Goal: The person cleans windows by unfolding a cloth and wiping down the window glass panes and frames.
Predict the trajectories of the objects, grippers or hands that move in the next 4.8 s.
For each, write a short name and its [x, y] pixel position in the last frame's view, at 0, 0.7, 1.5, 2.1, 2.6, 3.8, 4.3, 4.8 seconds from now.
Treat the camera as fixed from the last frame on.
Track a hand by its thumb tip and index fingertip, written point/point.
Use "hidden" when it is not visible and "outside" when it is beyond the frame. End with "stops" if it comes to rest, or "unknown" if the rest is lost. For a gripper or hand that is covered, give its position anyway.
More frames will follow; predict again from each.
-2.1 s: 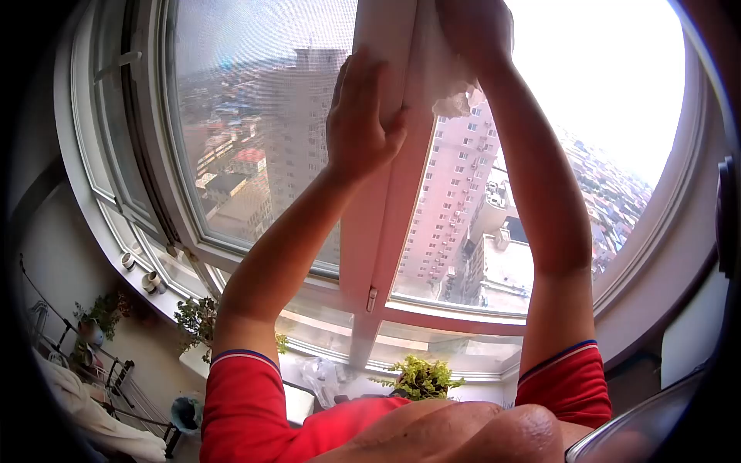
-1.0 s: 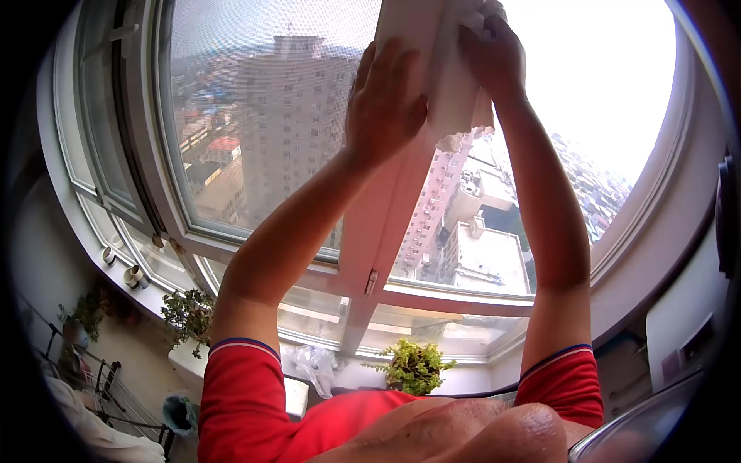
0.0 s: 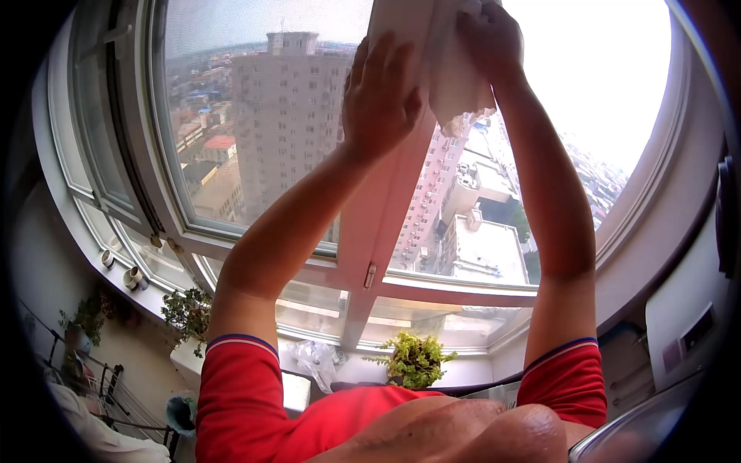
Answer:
white cleaning cloth: [459, 72] [460, 59] [468, 73] [457, 88] [463, 67] [445, 96] [447, 59] [594, 124]
left hand: [412, 89]/[407, 43] [415, 89]/[410, 46] [413, 90]/[405, 46] [411, 87]/[402, 42] [413, 87]/[403, 43] [423, 93]/[394, 43] [410, 92]/[392, 49] [414, 89]/[406, 52]
right hand: outside outside [457, 10]/outside [447, 34]/[463, 24] outside [443, 37]/[472, 27] outside [614, 112]/[599, 87]

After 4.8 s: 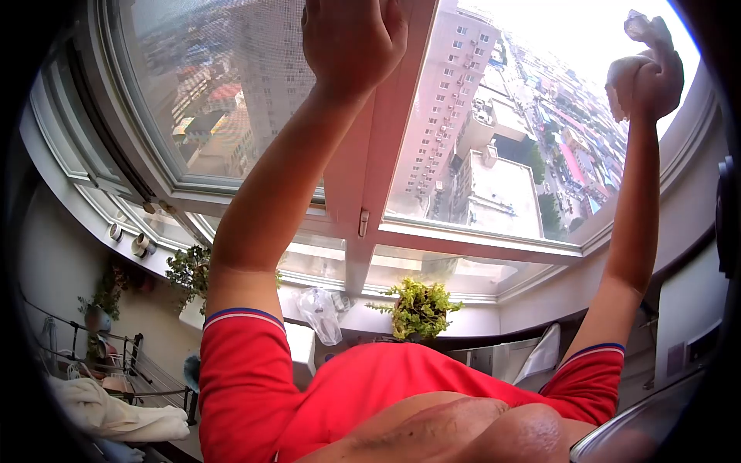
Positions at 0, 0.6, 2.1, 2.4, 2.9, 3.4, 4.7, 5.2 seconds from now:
white cleaning cloth: [634, 67] [499, 77] [416, 143] [531, 129] [593, 163] [455, 232] [614, 214] [553, 183]
left hand: outside outside outside [349, 0]/outside outside outside outside outside
right hand: [659, 60]/[641, 25] outside [424, 113]/[420, 93] [554, 131]/[569, 115] [585, 138]/[599, 125] [468, 227]/[459, 222] [627, 184]/[639, 176] [552, 198]/[556, 195]

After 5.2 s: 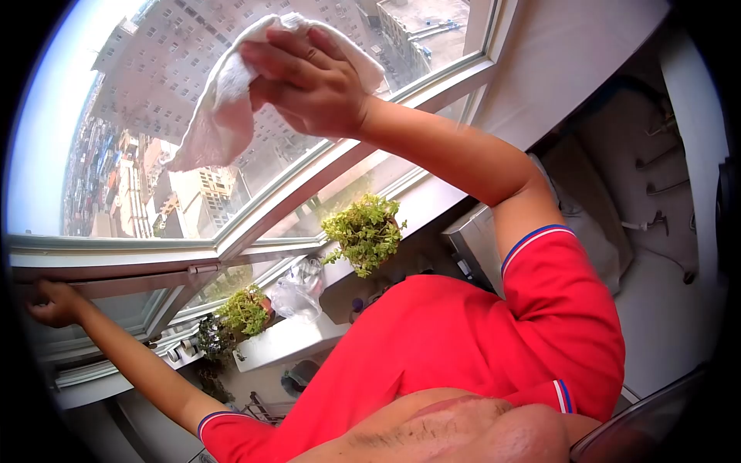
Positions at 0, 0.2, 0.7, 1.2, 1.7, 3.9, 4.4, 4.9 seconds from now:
white cleaning cloth: [237, 87] [470, 13] [404, 102] [369, 137] [405, 112] [233, 238] hidden hidden
right hand: [267, 95]/[263, 89] [444, 14]/outside [379, 108]/[381, 94] [374, 140]/[374, 125] [402, 117]/[407, 100] [244, 237]/[235, 230] unknown

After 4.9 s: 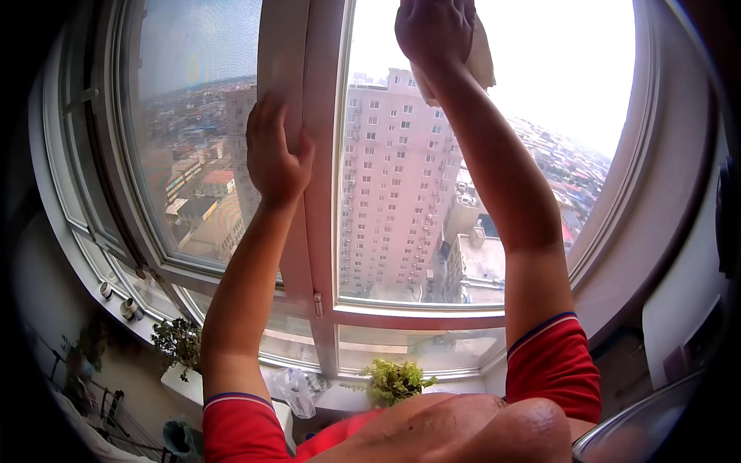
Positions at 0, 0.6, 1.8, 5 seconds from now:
white cleaning cloth: [477, 52] [614, 29] hidden [336, 189]
right hand: outside [613, 41]/[616, 41] unknown

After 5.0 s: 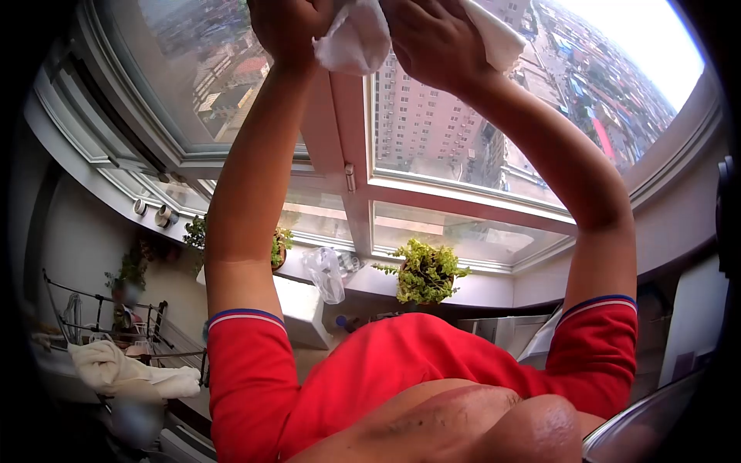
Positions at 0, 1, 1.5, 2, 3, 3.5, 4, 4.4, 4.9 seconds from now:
white cleaning cloth: [365, 35] [382, 97] [387, 119] [438, 188] outside hidden [587, 92] [416, 154] [379, 261]

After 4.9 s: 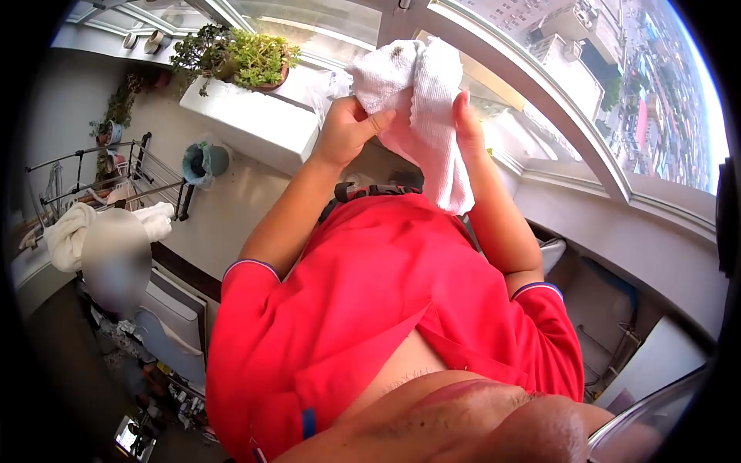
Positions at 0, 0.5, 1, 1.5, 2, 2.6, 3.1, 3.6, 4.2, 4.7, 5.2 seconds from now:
white cleaning cloth: [419, 104] [336, 120] [317, 143] [316, 160] [300, 150] [283, 119] [302, 148] [287, 127] [282, 146] [332, 150] [351, 172]
left hand: [385, 109]/[393, 104] [312, 121]/[324, 124] [253, 149]/[261, 155] [248, 163]/[255, 168] [228, 171]/[230, 171] [206, 163]/[211, 160] [249, 174]/[266, 160] [239, 171]/[230, 152] [215, 184]/[210, 176] [262, 194]/[260, 173] [347, 200]/[350, 184]
right hand: [466, 93]/[417, 76] [364, 118]/[356, 111] [381, 105]/[373, 111] [377, 132]/[385, 124] [381, 113]/[382, 103] [345, 64]/[344, 54] [333, 58]/[323, 53] [354, 80]/[352, 63] [364, 93]/[367, 89] [337, 119]/[343, 122] [313, 131]/[312, 134]

